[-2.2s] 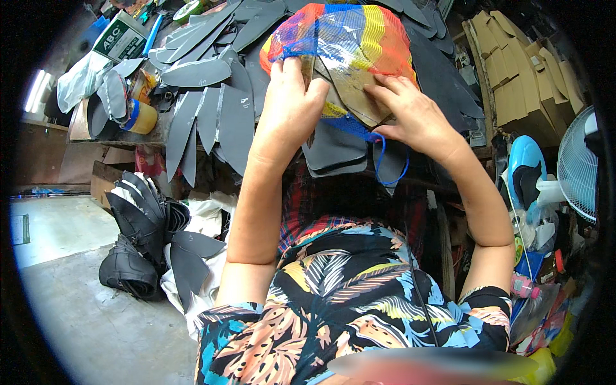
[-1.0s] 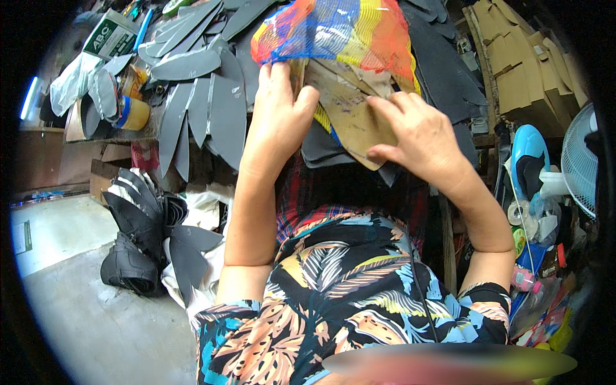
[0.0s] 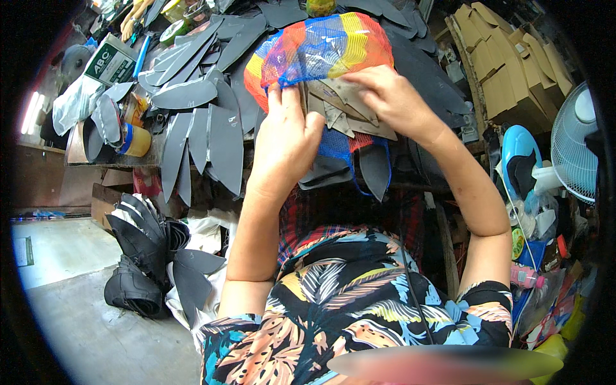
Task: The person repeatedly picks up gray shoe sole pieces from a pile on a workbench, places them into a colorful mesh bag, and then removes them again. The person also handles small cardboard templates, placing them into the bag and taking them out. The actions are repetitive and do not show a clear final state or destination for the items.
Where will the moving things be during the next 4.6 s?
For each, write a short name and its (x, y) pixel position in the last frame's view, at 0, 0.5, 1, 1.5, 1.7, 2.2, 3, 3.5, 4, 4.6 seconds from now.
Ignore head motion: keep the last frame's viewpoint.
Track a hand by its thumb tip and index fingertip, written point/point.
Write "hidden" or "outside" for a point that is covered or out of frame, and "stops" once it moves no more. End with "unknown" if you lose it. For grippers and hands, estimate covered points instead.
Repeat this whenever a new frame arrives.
stack of cardboard templates: (303, 98) (300, 98) (298, 99) (312, 113) (310, 108) (304, 98) (295, 96) (295, 96) (294, 95) (298, 100)
tapered brown cardboard template: (354, 96) (348, 105) (343, 109) (345, 112) hidden hidden hidden hidden hidden hidden
spotted angular cardboard template: hidden hidden hidden hidden hidden (336, 96) (339, 108) (363, 84) (372, 106) hidden
left hand: (317, 121)/(304, 105) (308, 127)/(303, 119) (307, 129)/(304, 118) (325, 134)/(297, 96) (324, 137)/(291, 89) (303, 117)/(291, 87) (295, 114)/(286, 90) (295, 114)/(285, 89) (296, 114)/(284, 88) (305, 116)/(285, 86)
right hand: (360, 92)/(345, 74) (384, 122)/(374, 88) (373, 144)/(369, 106) (341, 118)/(335, 99) (326, 129)/(319, 114) (336, 103)/(332, 74) (344, 137)/(354, 102) (382, 88)/(372, 74) (393, 89)/(376, 81) (343, 93)/(334, 88)

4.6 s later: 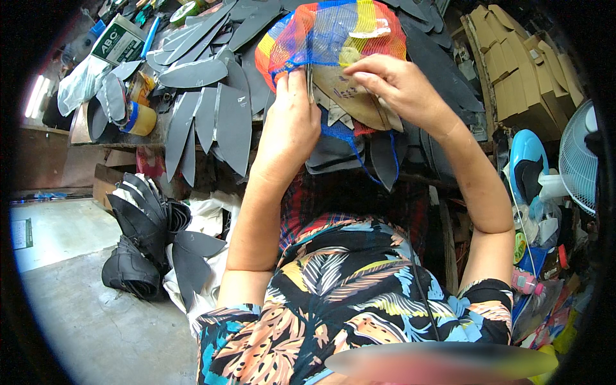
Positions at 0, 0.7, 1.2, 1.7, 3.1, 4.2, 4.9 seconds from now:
stack of cardboard templates: (310, 83) (308, 81) (323, 83) (297, 72) (308, 74) (293, 81) (291, 82)
pale pointed cardboard template: hidden hidden (365, 105) (331, 84) hidden hidden hidden
notched brown cardboard template: hidden hidden hidden hidden hidden (331, 78) (359, 85)
left hand: (316, 100)/(298, 68) (310, 98)/(298, 71) (326, 101)/(310, 68) (307, 82)/(293, 66) (318, 89)/(301, 72) (300, 91)/(286, 65) (299, 93)/(281, 63)
right hand: (357, 79)/(348, 74) (376, 105)/(371, 67) (356, 80)/(347, 67) (367, 109)/(350, 88) (379, 100)/(385, 89) (357, 102)/(344, 82) (390, 70)/(374, 64)

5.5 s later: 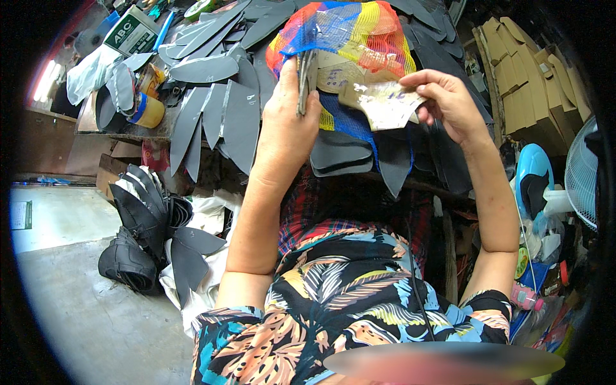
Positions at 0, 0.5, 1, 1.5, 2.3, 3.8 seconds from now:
stack of cardboard templates: (305, 81) (315, 90) (312, 87) (342, 99) (300, 78) (307, 89)
wide brown cardboard template: (339, 77) (339, 77) (356, 84) (364, 90) hidden hidden
long oval cardboard template: hidden hidden hidden hidden (347, 80) (371, 88)
left hand: (315, 94)/(293, 60) (319, 95)/(304, 63) (313, 94)/(301, 63) (348, 119)/(321, 65) (303, 92)/(282, 46) (311, 101)/(292, 57)
right hand: (416, 86)/(399, 79) (350, 95)/(342, 87) (390, 95)/(381, 60) (359, 80)/(346, 64) (384, 114)/(383, 94) (416, 93)/(400, 84)

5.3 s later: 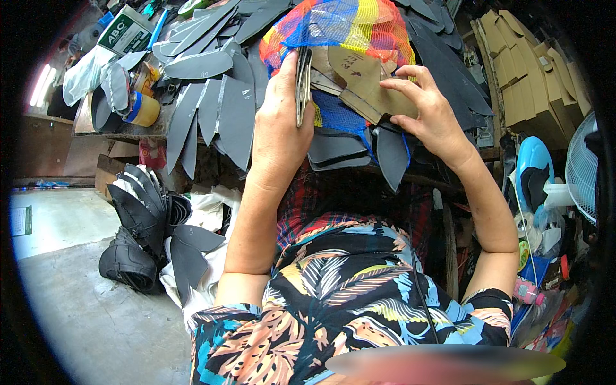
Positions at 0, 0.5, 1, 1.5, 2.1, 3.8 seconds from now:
stack of cardboard templates: (303, 85) (331, 97) (300, 84) (296, 81) (297, 83) (288, 83)
lobed brown cardboard template: (368, 85) (360, 99) hidden hidden hidden hidden
left hand: (308, 96)/(292, 52) (337, 107)/(316, 60) (305, 95)/(287, 55) (302, 93)/(281, 53) (304, 93)/(283, 54) (295, 93)/(280, 57)
right hand: (395, 117)/(386, 83) (351, 79)/(336, 66) (384, 104)/(391, 73) (391, 94)/(390, 71) (393, 90)/(389, 72) (377, 96)/(370, 73)

